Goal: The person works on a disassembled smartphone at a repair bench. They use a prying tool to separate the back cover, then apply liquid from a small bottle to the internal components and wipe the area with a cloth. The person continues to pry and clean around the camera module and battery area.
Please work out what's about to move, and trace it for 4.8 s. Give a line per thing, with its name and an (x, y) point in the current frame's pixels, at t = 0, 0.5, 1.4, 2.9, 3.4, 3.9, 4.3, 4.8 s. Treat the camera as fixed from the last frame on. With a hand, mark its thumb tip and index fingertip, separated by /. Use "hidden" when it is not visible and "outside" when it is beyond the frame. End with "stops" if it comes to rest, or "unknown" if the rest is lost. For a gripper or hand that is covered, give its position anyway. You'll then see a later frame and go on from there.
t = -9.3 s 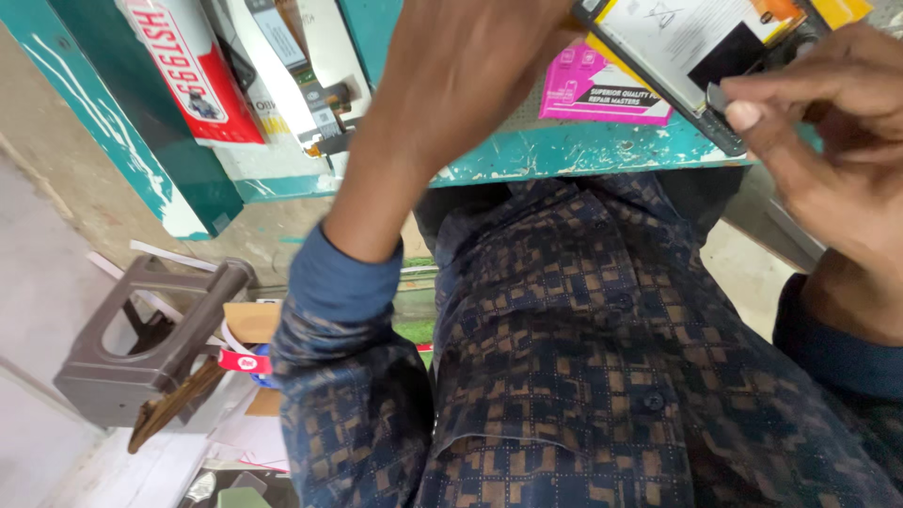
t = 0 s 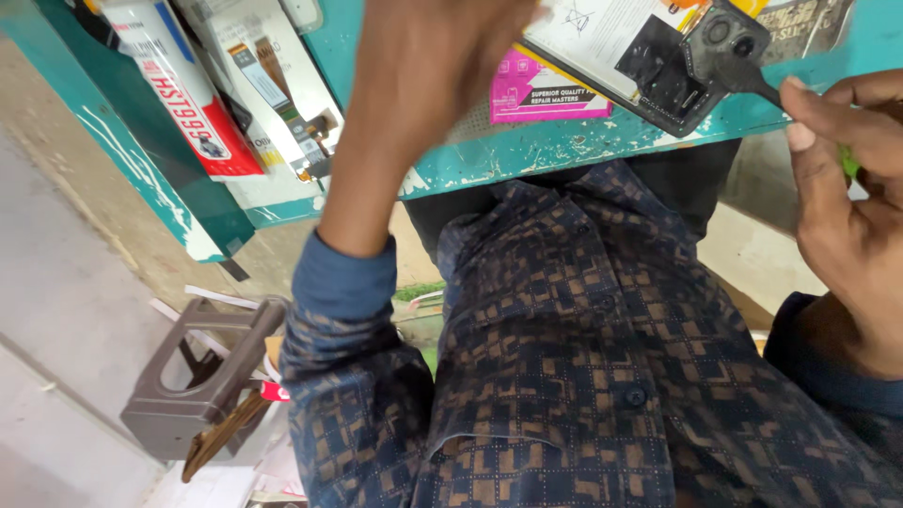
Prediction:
opened black smartphone: (638, 42) (630, 46) (623, 49) hidden hidden (631, 62) (609, 70) (613, 67)
black and green cleaning brush: (825, 138) (811, 138) (757, 163) (733, 127) (733, 137) (807, 126) (785, 150) (794, 145)
yellow flat packet: (578, 76) (580, 78) (561, 73) hidden hidden (554, 62) (478, 7) (485, 5)
left hand: (522, 52)/(521, 29) (526, 86)/(547, 64) (502, 73)/(491, 58) unknown
right hand: (810, 157)/(797, 128) (793, 148)/(784, 120) (717, 141)/(700, 110) (673, 106)/(672, 92) (662, 111)/(675, 95) (743, 133)/(753, 117) (759, 162)/(763, 145) (763, 154)/(768, 138)

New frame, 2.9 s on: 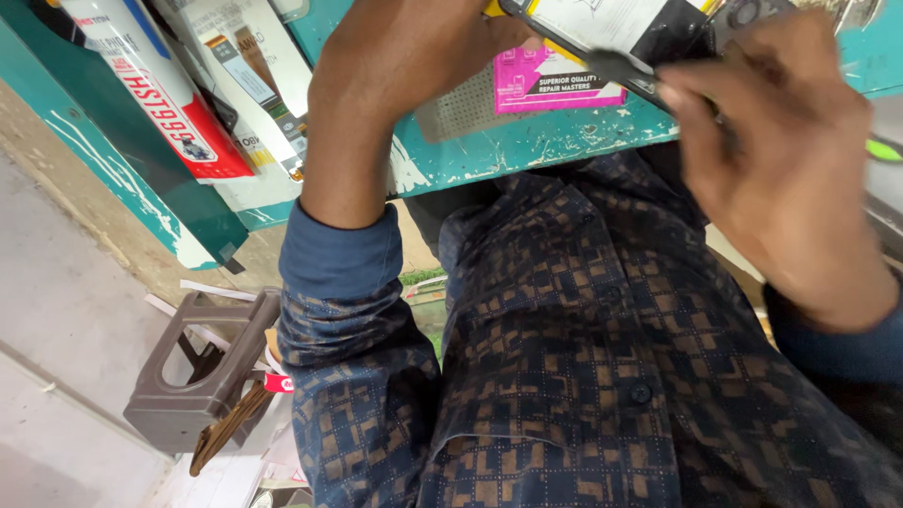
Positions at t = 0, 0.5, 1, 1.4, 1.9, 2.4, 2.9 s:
opened black smartphone: hidden hidden (635, 40) (612, 49) (616, 46) (629, 42) (625, 43)
black and green cleaning brush: (748, 116) (747, 127) (822, 109) (794, 131) (804, 126) (809, 119) (815, 117)
yellow flat packet: hidden hidden (556, 46) outside outside (508, 12) (533, 37)
right hand: (684, 93)/(683, 78) (673, 98)/(686, 82) (753, 117)/(764, 100) (766, 144)/(770, 126) (771, 137)/(777, 119) (787, 137)/(784, 115) (793, 130)/(793, 111)

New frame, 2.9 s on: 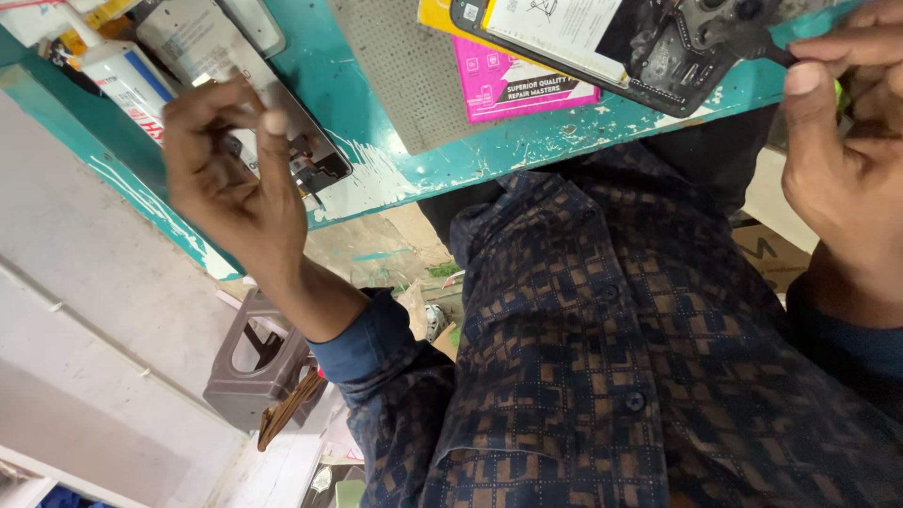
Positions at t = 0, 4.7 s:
opened black smartphone: (614, 25) (630, 16)
black and green cleaning brush: (835, 85) (882, 97)
yellow flat packet: (494, 41) (522, 63)
left hand: (286, 107)/(250, 116) (459, 54)/outside
right hand: (809, 102)/(809, 80) (766, 137)/(788, 109)

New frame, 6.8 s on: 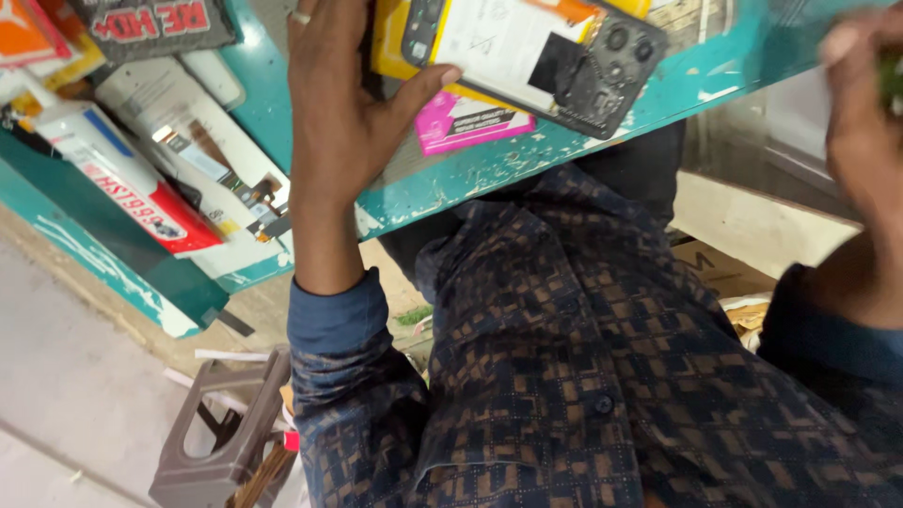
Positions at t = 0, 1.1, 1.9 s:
opened black smartphone: (533, 54) (539, 28) outside
black and green cleaning brush: (889, 78) outside outside
yellow flat packet: (473, 87) (526, 3) (510, 18)
left hand: (452, 72)/outside (514, 108)/(401, 12) (428, 56)/outside
right hand: (782, 80)/(802, 66) outside (679, 46)/(692, 44)

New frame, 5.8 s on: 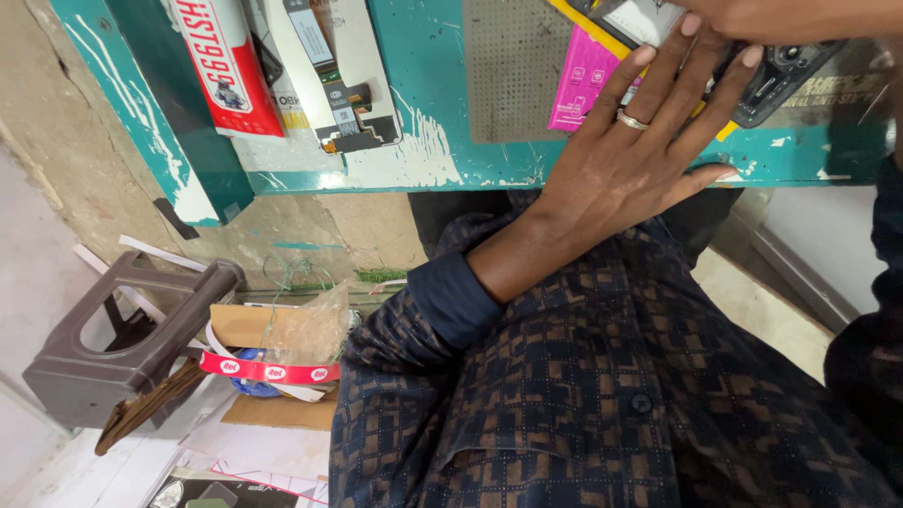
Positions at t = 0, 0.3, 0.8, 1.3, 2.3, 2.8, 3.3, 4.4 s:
opened black smartphone: (713, 42) (713, 16) (717, 23) (706, 26) (718, 29) (718, 29) (701, 29) (712, 32)
metal prying blade tool: hidden hidden (848, 120) (825, 138) (821, 141) (826, 136) (866, 70) (850, 50)
yellow flat packet: (621, 47) (693, 103) (674, 86) (663, 87) (672, 88) (672, 88) (662, 92) (659, 90)
left hand: (728, 176)/(738, 70) (647, 120)/(674, 54) (545, 1)/outside outside outside outside (569, 45)/outside (550, 56)/(582, 15)
right hand: (664, 31)/(671, 9) (781, 7)/(770, 8) (877, 123)/(855, 119) (854, 147)/(833, 147) (852, 153)/(835, 154) (857, 147)/(845, 146) (878, 124)/(887, 106) (880, 78)/(885, 79)

